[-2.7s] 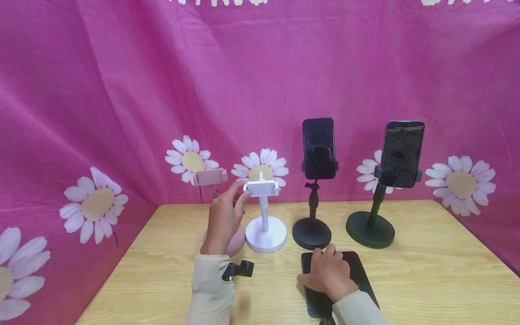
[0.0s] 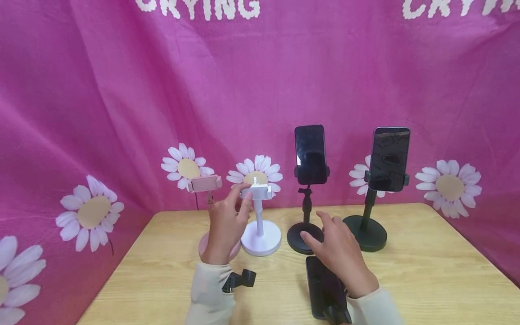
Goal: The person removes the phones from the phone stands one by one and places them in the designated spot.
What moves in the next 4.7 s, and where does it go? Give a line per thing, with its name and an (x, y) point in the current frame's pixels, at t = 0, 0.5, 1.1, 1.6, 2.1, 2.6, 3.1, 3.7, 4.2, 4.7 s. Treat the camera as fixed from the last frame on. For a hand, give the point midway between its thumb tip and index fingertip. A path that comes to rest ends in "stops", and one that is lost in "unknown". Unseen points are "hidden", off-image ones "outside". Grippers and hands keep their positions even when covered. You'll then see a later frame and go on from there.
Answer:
black smartphone: (310, 154) (310, 154) (310, 154) (310, 154) (310, 154) (310, 154) (310, 154) (315, 152) (315, 143) (305, 151)
left hand: (255, 189) (298, 193) (290, 173) (294, 172) (293, 172) (293, 173) (293, 174) (296, 172) (293, 167) (284, 179)
right hand: (311, 221) (327, 189) (336, 172) (329, 171) (330, 169) (332, 170) (332, 170) (334, 168) (339, 163) (334, 173)

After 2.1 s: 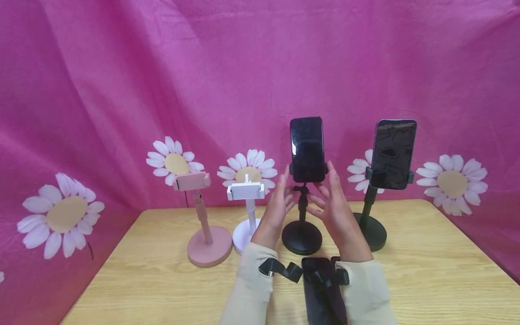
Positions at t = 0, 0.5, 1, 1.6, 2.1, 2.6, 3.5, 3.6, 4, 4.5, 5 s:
black smartphone: (307, 149) (307, 149) (307, 149) (312, 147) (313, 138) (302, 146) (267, 179) (267, 182) (266, 192) stops
black phone stand: (303, 207) (303, 207) (303, 207) (303, 204) (305, 201) (297, 216) (268, 251) (268, 252) (268, 261) stops
left hand: (288, 169) (288, 170) (288, 171) (291, 169) (288, 164) (278, 178) (251, 214) (251, 217) (250, 226) (247, 222) (250, 216)
right hand: (328, 166) (330, 166) (330, 167) (333, 164) (339, 160) (334, 171) (302, 202) (302, 204) (300, 213) (294, 214) (276, 187)

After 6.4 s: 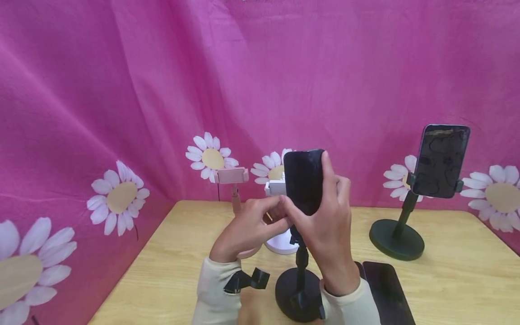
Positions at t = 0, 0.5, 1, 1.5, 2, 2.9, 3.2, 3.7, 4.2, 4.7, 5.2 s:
black smartphone: (305, 190) (306, 191) (308, 191) (306, 192) (307, 194) (310, 199) (310, 200) (310, 200) (307, 201) (311, 204) (367, 218)
right hand: (305, 178) (307, 178) (309, 180) (307, 179) (307, 180) (310, 181) (310, 183) (310, 185) (306, 186) (310, 186) (363, 197)

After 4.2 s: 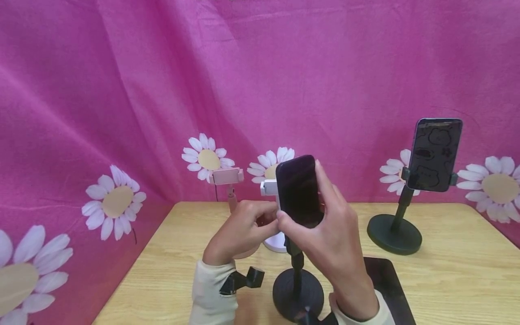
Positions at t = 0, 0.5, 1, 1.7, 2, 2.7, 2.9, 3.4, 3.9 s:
black smartphone: (300, 200) (304, 203) (362, 215) (403, 255) (412, 270) (423, 292) stops
black phone stand: (297, 261) (297, 262) (297, 261) (297, 260) (297, 259) (298, 259) (294, 260) (277, 258) (254, 253)
left hand: (280, 222) (285, 221) (285, 223) (285, 223) (284, 223) (284, 224) (282, 223) (264, 222) (243, 215)
right hand: (300, 185) (303, 185) (357, 194) (387, 225) (391, 243) (402, 267) (400, 267) (400, 265) (396, 262)

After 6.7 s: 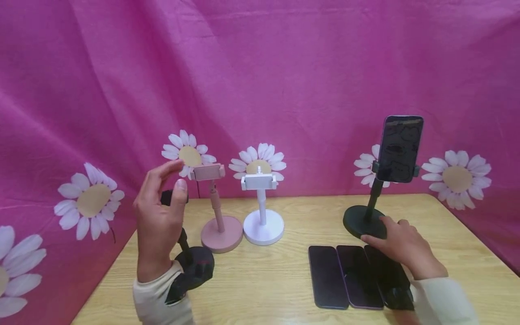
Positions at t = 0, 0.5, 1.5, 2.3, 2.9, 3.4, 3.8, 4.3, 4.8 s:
light blue-edged smartphone: (400, 149) (400, 149) (398, 149) (392, 145) (364, 140) (328, 154) (299, 172) (267, 196) (257, 205)
dark green phone stand: (373, 199) (373, 199) (373, 200) (369, 201) (349, 203) (310, 223) (287, 237) (264, 252) (256, 258)
left hand: (190, 172) (278, 182) (376, 156) (369, 153) (347, 154) (310, 170) (282, 191) (254, 217) (244, 224)
right hand: (369, 226) (397, 188) (405, 165) (405, 164) (383, 165) (347, 181) (321, 197) (292, 219) (279, 226)

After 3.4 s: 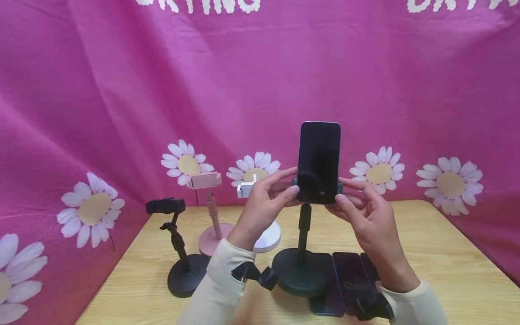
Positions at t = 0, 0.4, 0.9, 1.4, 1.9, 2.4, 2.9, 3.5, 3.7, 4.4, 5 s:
light blue-edged smartphone: (318, 162) (290, 180) (260, 204) (251, 213) (249, 211) (250, 211) (243, 213) (244, 212) (245, 213) (244, 217) (241, 219)
dark green phone stand: (304, 230) (281, 244) (258, 260) (251, 265) (250, 265) (250, 265) (251, 265) (251, 264) (251, 265) (248, 267) (247, 268)
left hand: (301, 179) (274, 199) (246, 224) (237, 232) (237, 233) (236, 232) (237, 232) (236, 232) (232, 234) (231, 235) (236, 235)
right hand: (336, 189) (311, 205) (283, 226) (271, 233) (270, 232) (271, 222) (244, 195) (246, 195) (246, 196) (244, 197) (241, 204)

